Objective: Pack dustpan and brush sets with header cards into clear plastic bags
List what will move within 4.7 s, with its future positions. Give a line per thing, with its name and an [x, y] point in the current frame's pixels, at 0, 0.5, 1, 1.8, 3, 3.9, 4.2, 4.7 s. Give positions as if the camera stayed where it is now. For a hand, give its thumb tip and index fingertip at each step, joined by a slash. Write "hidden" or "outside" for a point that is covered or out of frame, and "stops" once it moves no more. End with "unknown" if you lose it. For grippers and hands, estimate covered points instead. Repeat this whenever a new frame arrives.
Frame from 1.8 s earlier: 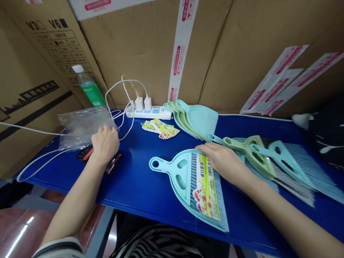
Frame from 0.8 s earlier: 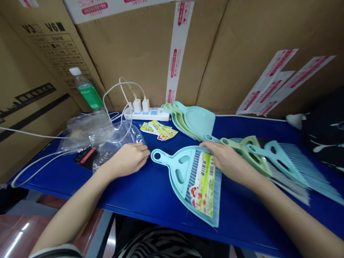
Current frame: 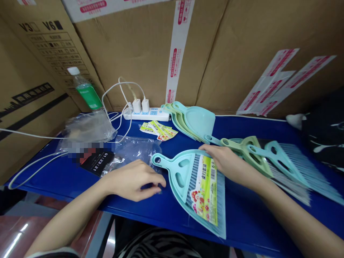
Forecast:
light blue dustpan and brush set: [195, 185] [195, 185] [197, 188] [187, 189] stops
yellow-green printed header card: [205, 189] [206, 189] [208, 192] [196, 194] stops
clear plastic bag: [131, 156] [129, 154] [135, 151] [144, 154] stops
left hand: [160, 190]/[164, 191] [162, 184]/[154, 190] [162, 178]/[152, 184] [167, 199]/[156, 205] [165, 195]/[156, 202] stops
right hand: [207, 156]/[198, 159] [207, 156]/[199, 159] [206, 156]/[200, 161] [197, 151]/[189, 158] [203, 155]/[190, 150] [203, 153]/[192, 145] [200, 151]/[190, 146] [200, 143]/[185, 157]

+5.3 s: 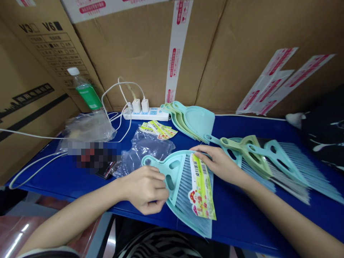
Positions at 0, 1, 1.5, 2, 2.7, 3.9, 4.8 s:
light blue dustpan and brush set: [184, 186] [179, 186] [185, 182] [177, 182] [182, 177] [176, 177] [178, 162]
yellow-green printed header card: [202, 187] [187, 193] [193, 187] [185, 188] [191, 184] [182, 184] [190, 165]
clear plastic bag: [144, 152] [144, 152] [144, 152] [144, 152] [147, 166] [148, 169] [152, 168]
left hand: [165, 195]/[155, 203] [167, 195]/[159, 202] [166, 191]/[158, 198] [166, 194]/[164, 203] [131, 146]/[134, 150] [141, 148]/[140, 157] [139, 147]/[139, 155]
right hand: [192, 152]/[185, 156] [193, 150]/[183, 153] [198, 148]/[192, 154] [195, 149]/[186, 156] [197, 146]/[191, 152] [192, 149]/[185, 156] [197, 143]/[184, 146]

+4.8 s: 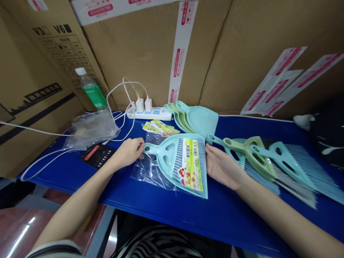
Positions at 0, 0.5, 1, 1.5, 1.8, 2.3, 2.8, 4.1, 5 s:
light blue dustpan and brush set: [180, 161] [176, 158] [183, 159] [178, 159] [176, 158] [182, 160] [180, 159] [178, 158] [172, 156]
yellow-green printed header card: [191, 164] [188, 161] [194, 163] [193, 165] [196, 166] [197, 163] [198, 164] [199, 168] [194, 165]
clear plastic bag: [154, 165] [153, 163] [157, 165] [159, 163] [163, 161] [168, 164] [168, 164] [169, 164] [173, 163]
left hand: [142, 145]/[141, 152] [140, 146]/[140, 152] [142, 148]/[142, 155] [141, 145]/[141, 153] [138, 144]/[139, 151] [142, 148]/[143, 155] [142, 147]/[141, 150] [141, 148]/[140, 153] [137, 144]/[136, 146]
right hand: [199, 143]/[186, 145] [196, 149]/[186, 146] [190, 161]/[188, 150] [193, 160]/[187, 151] [194, 158]/[187, 149] [189, 152]/[195, 133] [189, 156]/[192, 134] [187, 159]/[186, 162] [189, 160]/[196, 166]

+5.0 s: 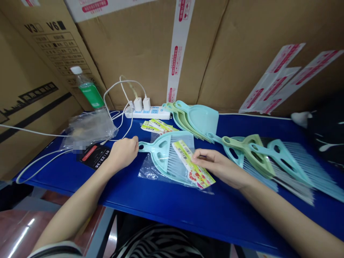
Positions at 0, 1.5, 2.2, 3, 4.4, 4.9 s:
light blue dustpan and brush set: [171, 156] [170, 158] [170, 158] [168, 159] [166, 167] [168, 164]
yellow-green printed header card: [193, 165] [184, 161] [178, 158] [177, 158] [174, 170] [176, 169]
clear plastic bag: [172, 163] [175, 163] [175, 164] [177, 165] [173, 178] [175, 178]
left hand: [135, 143]/[134, 146] [134, 143]/[133, 145] [133, 143]/[132, 145] [133, 143]/[132, 146] [153, 152]/[154, 152] [168, 202]/[172, 202]
right hand: [188, 160]/[195, 165] [188, 159]/[177, 149] [188, 154]/[178, 148] [204, 151]/[202, 156] [198, 152]/[189, 149] [201, 151]/[193, 157]

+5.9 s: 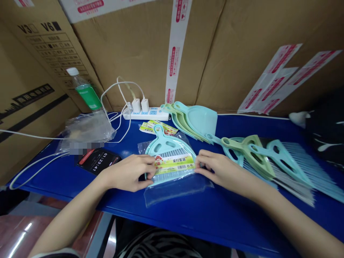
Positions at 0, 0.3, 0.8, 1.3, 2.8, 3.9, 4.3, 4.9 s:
left hand: [151, 180]/[149, 183] [150, 182]/[148, 184] [154, 187]/[148, 184] [160, 183]/[155, 181] [149, 197]/[151, 198] [155, 180]/[153, 188] stops
right hand: [195, 166]/[199, 173] [196, 174]/[201, 176] [199, 184]/[201, 184] [196, 182]/[202, 184] [190, 182]/[182, 181] [190, 180]/[188, 186] stops

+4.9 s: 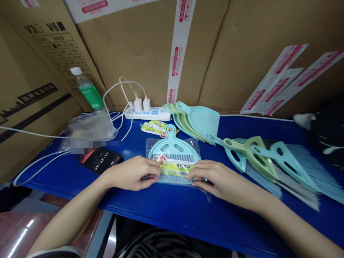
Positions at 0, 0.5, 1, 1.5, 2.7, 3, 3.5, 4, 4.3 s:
right hand: [191, 180]/[190, 186] [188, 177]/[189, 186] [188, 189]/[190, 185] [196, 179]/[186, 183] stops

